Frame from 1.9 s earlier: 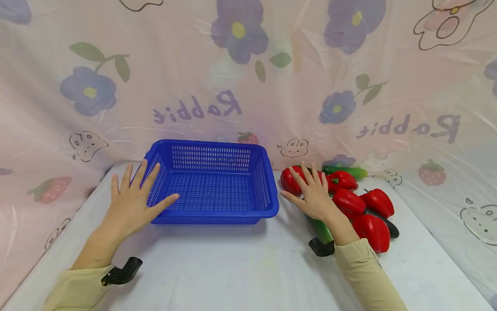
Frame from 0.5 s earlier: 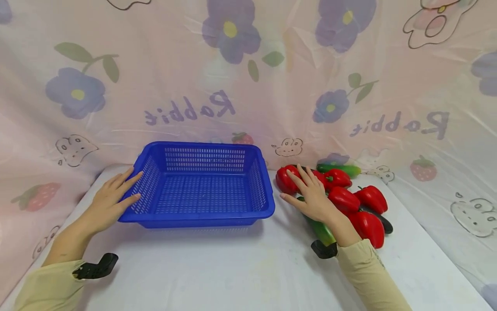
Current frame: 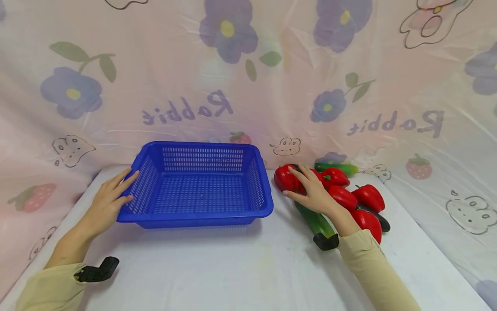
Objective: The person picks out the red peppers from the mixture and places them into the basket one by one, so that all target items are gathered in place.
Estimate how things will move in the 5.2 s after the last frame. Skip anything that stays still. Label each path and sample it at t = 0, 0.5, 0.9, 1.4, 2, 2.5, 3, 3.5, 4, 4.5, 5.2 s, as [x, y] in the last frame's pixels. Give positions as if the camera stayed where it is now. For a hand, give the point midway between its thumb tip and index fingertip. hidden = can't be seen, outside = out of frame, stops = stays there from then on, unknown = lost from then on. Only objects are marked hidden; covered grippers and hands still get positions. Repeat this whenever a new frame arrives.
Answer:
red bell pepper: [287, 178] [287, 178] [287, 178] [286, 178] [286, 178] [286, 179] [286, 178] [286, 174] [287, 168] [288, 161] [277, 152]
right hand: [290, 181] [286, 176] [285, 178] [285, 182] [285, 181] [284, 181] [283, 181] [283, 176] [284, 169] [285, 163] [274, 153]

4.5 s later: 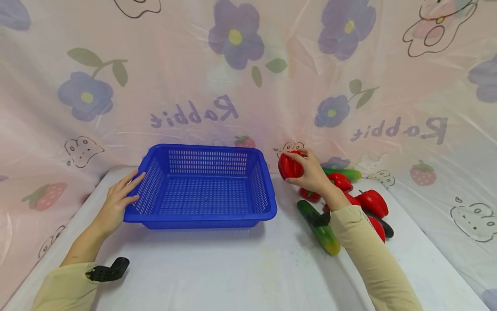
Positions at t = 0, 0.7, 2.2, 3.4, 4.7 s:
red bell pepper: [291, 165] [282, 156] [236, 150] [205, 158] [180, 169]
right hand: [289, 167] [278, 157] [232, 152] [199, 160] [175, 170]

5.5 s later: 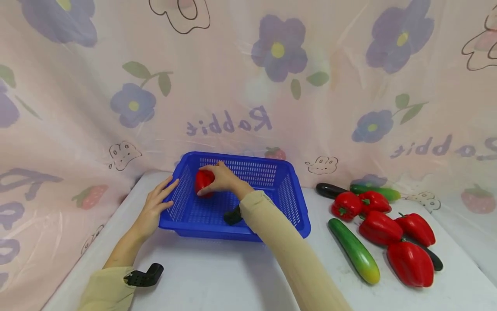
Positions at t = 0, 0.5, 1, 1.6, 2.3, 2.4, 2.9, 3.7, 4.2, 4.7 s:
right hand: [200, 181] [199, 183] [198, 180] [203, 173] [220, 168] [224, 167] [238, 167] [264, 168] [275, 170] [290, 172]

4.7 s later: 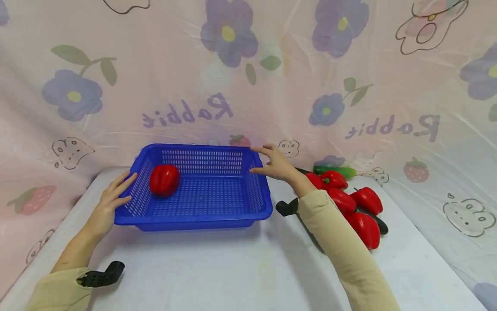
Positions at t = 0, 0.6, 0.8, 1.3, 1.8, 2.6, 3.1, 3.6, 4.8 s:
red bell pepper: [310, 184] [310, 184] [310, 184] [310, 184] [310, 184] [310, 184] [308, 186] [300, 186] [295, 185]
right hand: [253, 160] [270, 162] [274, 164] [286, 169] [297, 171] [307, 177] [307, 179] [302, 179] [295, 182]

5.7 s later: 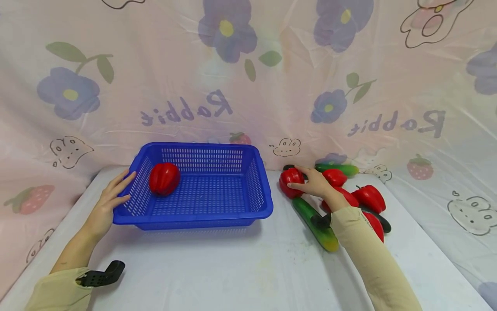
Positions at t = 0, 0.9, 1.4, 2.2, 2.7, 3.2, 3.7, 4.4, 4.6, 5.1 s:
red bell pepper: [292, 182] [291, 182] [291, 182] [291, 178] [292, 170] [287, 161] [280, 152] [258, 144] [250, 144] [233, 150]
right hand: [295, 176] [292, 182] [290, 183] [291, 178] [292, 169] [288, 161] [280, 151] [258, 143] [249, 144] [230, 149]

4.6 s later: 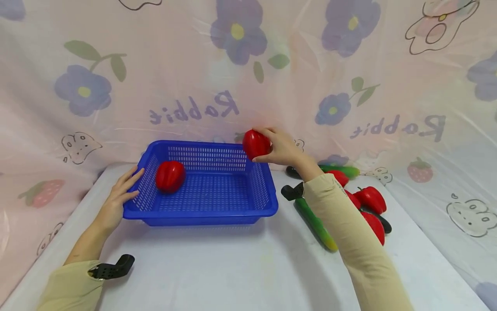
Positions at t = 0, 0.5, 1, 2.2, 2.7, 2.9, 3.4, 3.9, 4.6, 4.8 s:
red bell pepper: [256, 144] [239, 150] [226, 155] [210, 169] [207, 174] stops
right hand: [255, 144] [237, 149] [224, 155] [207, 168] [208, 171] [207, 169] [214, 164] [228, 158] [253, 153] [266, 153]

